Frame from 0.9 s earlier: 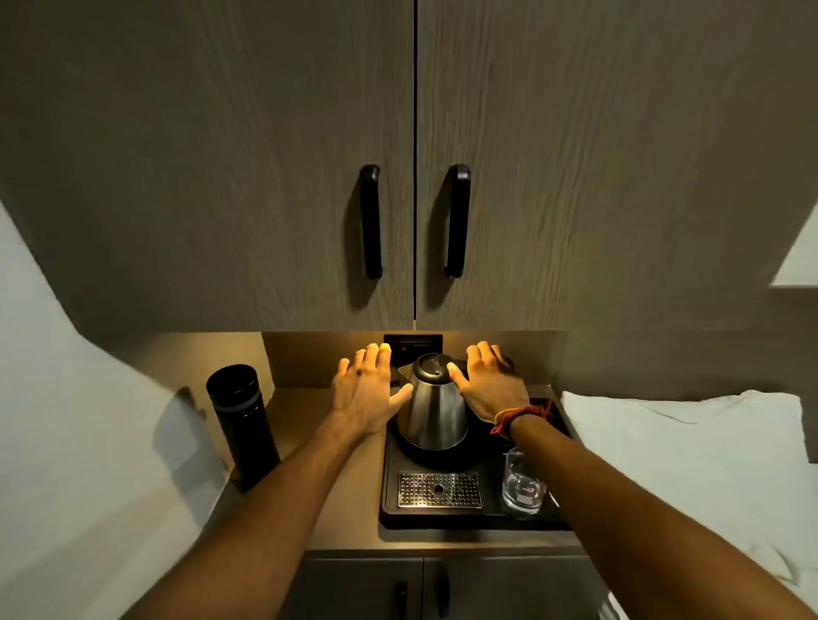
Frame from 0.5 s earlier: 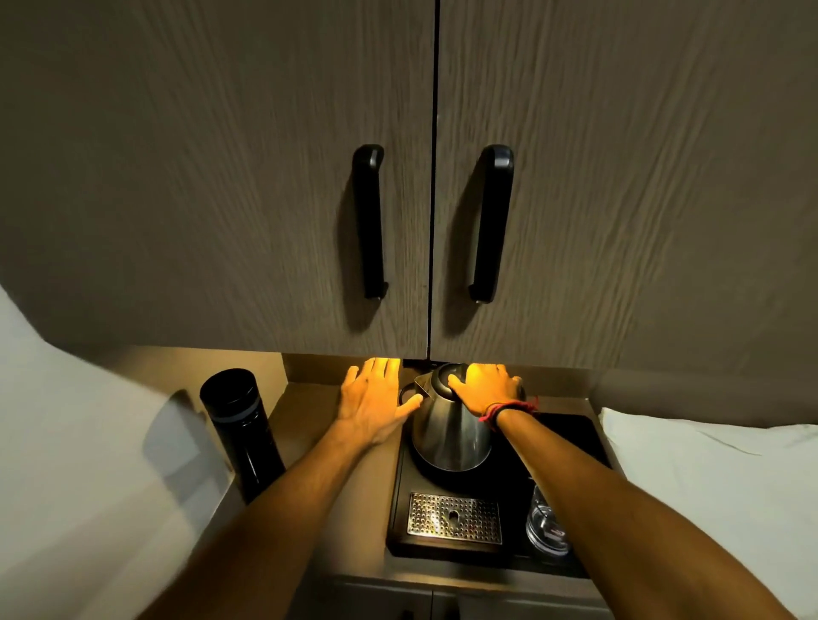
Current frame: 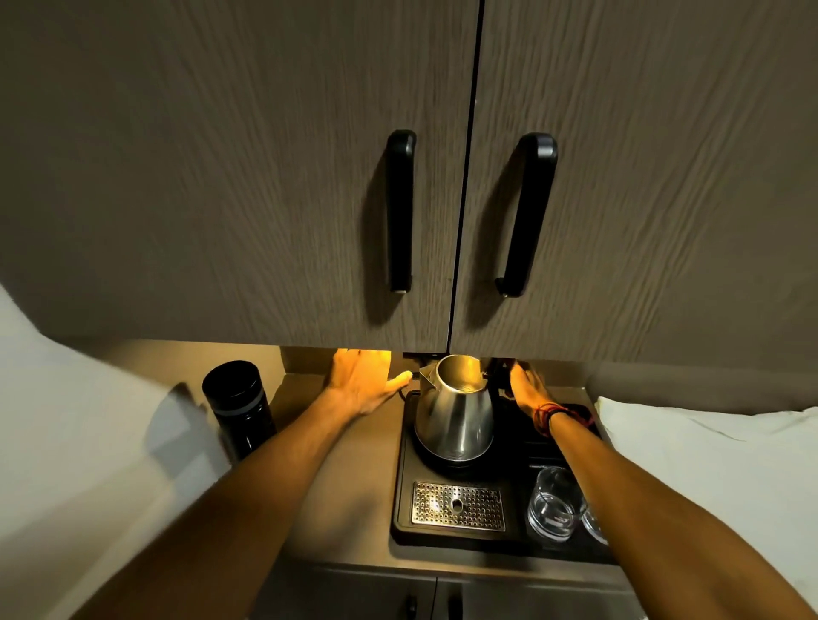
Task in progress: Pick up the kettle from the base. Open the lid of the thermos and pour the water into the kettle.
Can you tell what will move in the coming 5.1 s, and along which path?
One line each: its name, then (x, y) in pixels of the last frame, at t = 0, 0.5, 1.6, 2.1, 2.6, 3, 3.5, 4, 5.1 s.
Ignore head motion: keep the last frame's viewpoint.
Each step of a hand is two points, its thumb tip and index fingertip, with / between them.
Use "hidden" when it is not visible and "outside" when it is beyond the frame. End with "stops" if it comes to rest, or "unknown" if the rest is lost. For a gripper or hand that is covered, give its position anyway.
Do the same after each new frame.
stainless steel electric kettle: (455, 412) (425, 406) (335, 434) stops
black thermos bottle: (248, 428) (248, 428) (248, 428) (248, 428) (247, 442) (257, 435) (225, 439) (223, 431) (271, 446)
round black thermos lid: (233, 385) (233, 385) (256, 359) (334, 503) (326, 511) stops
left hand: (407, 371)/(374, 376) (341, 353)/(314, 349) (299, 375)/(264, 349) (351, 507)/(323, 472) (278, 437)/(237, 406) (300, 421)/(267, 395) (285, 431)/(263, 386) (285, 422)/(264, 381) (311, 427)/(279, 394)
right hand: (512, 361)/(506, 365) (470, 353)/(469, 369) (359, 367)/(374, 354) (366, 374)/(373, 347) (368, 378)/(371, 347) (368, 396)/(365, 357) (362, 373)/(374, 347) stops

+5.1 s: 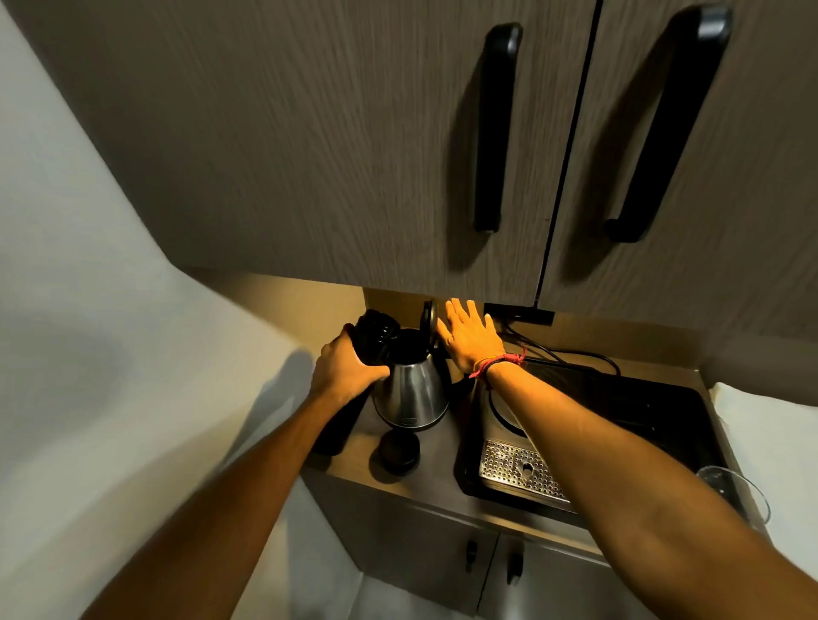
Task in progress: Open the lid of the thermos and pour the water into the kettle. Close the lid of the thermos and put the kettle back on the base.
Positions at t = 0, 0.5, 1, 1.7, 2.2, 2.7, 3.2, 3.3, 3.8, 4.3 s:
stainless steel electric kettle: (412, 382) (412, 382) (410, 382) (403, 389) (405, 384) (405, 384) (430, 380) (438, 373) (539, 376) (543, 380)
black thermos bottle: (351, 384) (330, 381) (327, 389) (327, 389) (324, 390) (328, 376) stops
round black thermos lid: (397, 450) (397, 450) (403, 455) (346, 326) (314, 327) stops
left hand: (388, 371)/(361, 338) (352, 371)/(314, 338) (416, 443)/(407, 414) (368, 340)/(339, 304) (320, 352)/(327, 315) (407, 373)/(403, 315) (445, 388)/(415, 326) (461, 379)/(430, 318) (569, 384)/(537, 317) (569, 386)/(528, 325)
right hand: (441, 327)/(450, 302) (423, 325)/(432, 309) (399, 335)/(415, 311) (380, 355)/(381, 318) (321, 382)/(332, 349) (426, 369)/(442, 328) (471, 353)/(477, 345) (489, 345)/(492, 337) (607, 352)/(610, 348) (608, 361)/(619, 333)

